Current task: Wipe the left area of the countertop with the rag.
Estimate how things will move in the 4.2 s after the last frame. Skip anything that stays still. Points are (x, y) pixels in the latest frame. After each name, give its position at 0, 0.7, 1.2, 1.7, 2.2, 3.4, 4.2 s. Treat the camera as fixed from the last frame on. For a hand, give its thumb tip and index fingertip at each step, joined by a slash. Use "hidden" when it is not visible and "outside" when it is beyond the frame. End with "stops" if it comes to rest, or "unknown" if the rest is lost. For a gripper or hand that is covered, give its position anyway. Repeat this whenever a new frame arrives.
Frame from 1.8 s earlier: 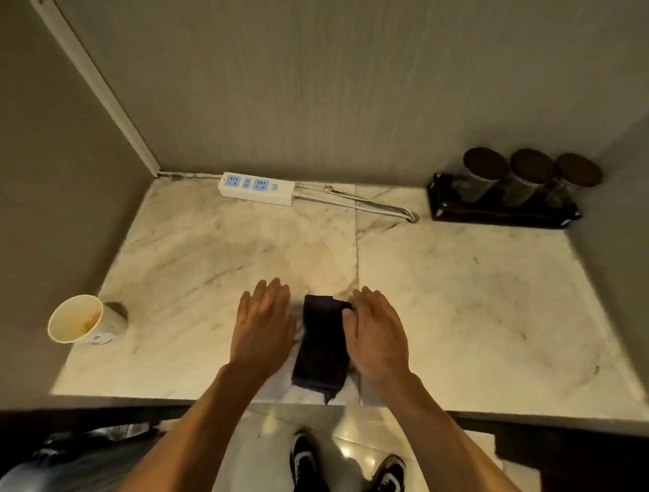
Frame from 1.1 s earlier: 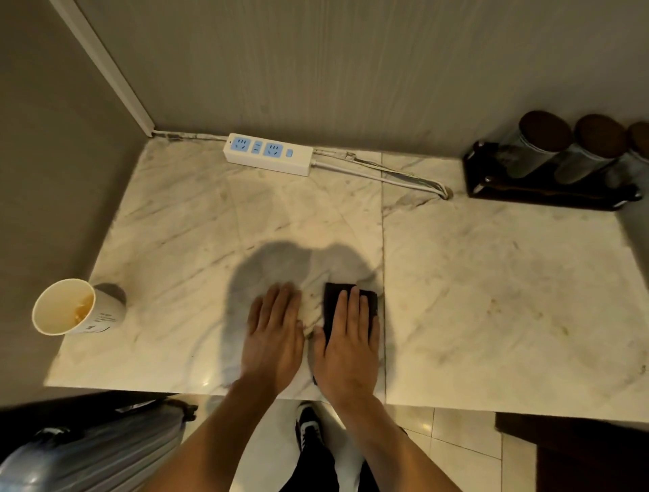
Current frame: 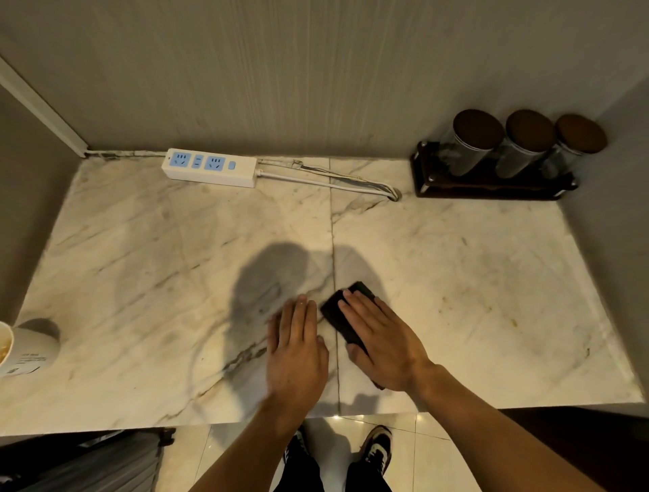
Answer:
dark folded rag: (355, 325) (349, 262) (354, 229) (378, 242) (389, 312) (392, 332) (391, 255)
right hand: (348, 340)/(344, 299) (344, 275)/(341, 238) (345, 234)/(354, 203) (364, 246)/(391, 224) (371, 313)/(402, 291) (387, 350)/(375, 306) (379, 265)/(379, 230)

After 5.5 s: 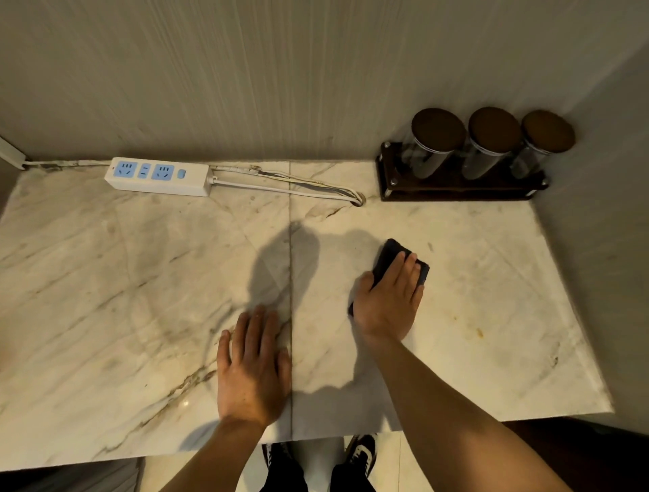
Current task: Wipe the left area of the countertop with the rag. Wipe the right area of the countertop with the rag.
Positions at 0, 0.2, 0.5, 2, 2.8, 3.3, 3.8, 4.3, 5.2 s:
dark folded rag: (386, 274) (389, 297) (392, 337) (399, 301) (409, 237) (432, 250) (447, 309) (457, 366) (470, 362)
left hand: (280, 350)/(270, 319) (279, 348)/(268, 317) (282, 351)/(271, 320) (346, 337)/(331, 314) stops
right hand: (374, 276)/(406, 257) (375, 300)/(408, 280) (374, 335)/(408, 313) (393, 313)/(384, 274) (397, 235)/(411, 206) (419, 251)/(448, 232) (432, 312)/(464, 289) (441, 371)/(456, 335) (466, 380)/(453, 335)

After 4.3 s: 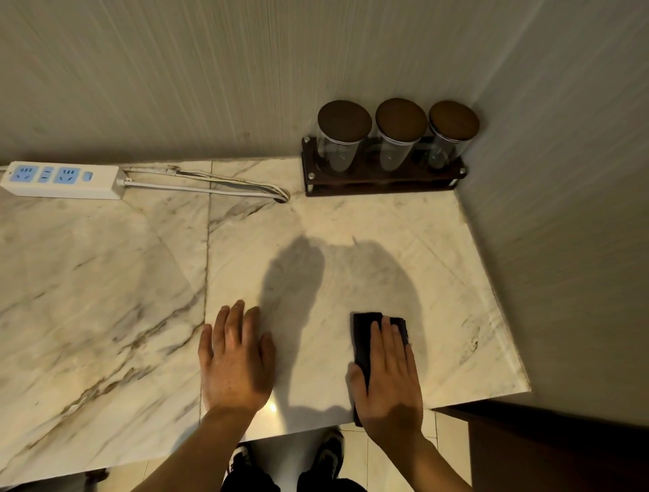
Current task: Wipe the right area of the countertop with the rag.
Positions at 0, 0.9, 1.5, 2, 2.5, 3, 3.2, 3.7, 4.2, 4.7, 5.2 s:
dark folded rag: (375, 357) (389, 353) (386, 282) (386, 230) (396, 222) (417, 222) (423, 228) (438, 254) (454, 286) (469, 321) (481, 362)
right hand: (358, 363)/(377, 327) (387, 371)/(373, 326) (379, 293)/(373, 254) (374, 234)/(382, 202) (382, 221)/(397, 194) (402, 220)/(429, 202) (410, 225)/(441, 212) (424, 250)/(458, 238) (440, 281)/(478, 272) (460, 321)/(495, 312) (471, 365)/(507, 353)

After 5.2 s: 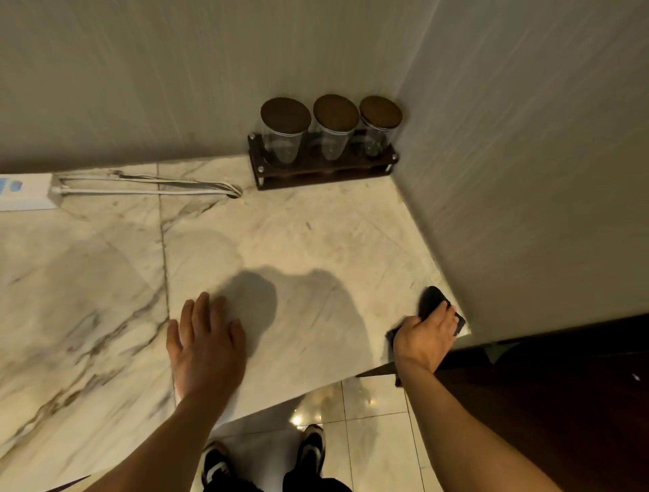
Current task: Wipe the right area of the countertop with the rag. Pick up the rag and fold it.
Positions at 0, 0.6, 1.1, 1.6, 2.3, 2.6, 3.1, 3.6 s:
dark folded rag: (429, 315) (433, 379) (436, 422) (357, 418) (136, 440) (109, 402) (119, 376) (118, 375)
left hand: (234, 322)/(216, 302) (229, 324)/(221, 304) (327, 327)/(322, 317) (315, 365)/(307, 369) (63, 463)/(87, 445) (63, 446)/(77, 434) (81, 422)/(75, 419) (83, 411)/(77, 413)
right hand: (421, 319)/(448, 304) (451, 363)/(434, 352) (440, 383)/(401, 383) (369, 357)/(321, 380) (179, 392)/(166, 388) (141, 351)/(127, 330) (132, 326)/(125, 308) (133, 310)/(133, 304)

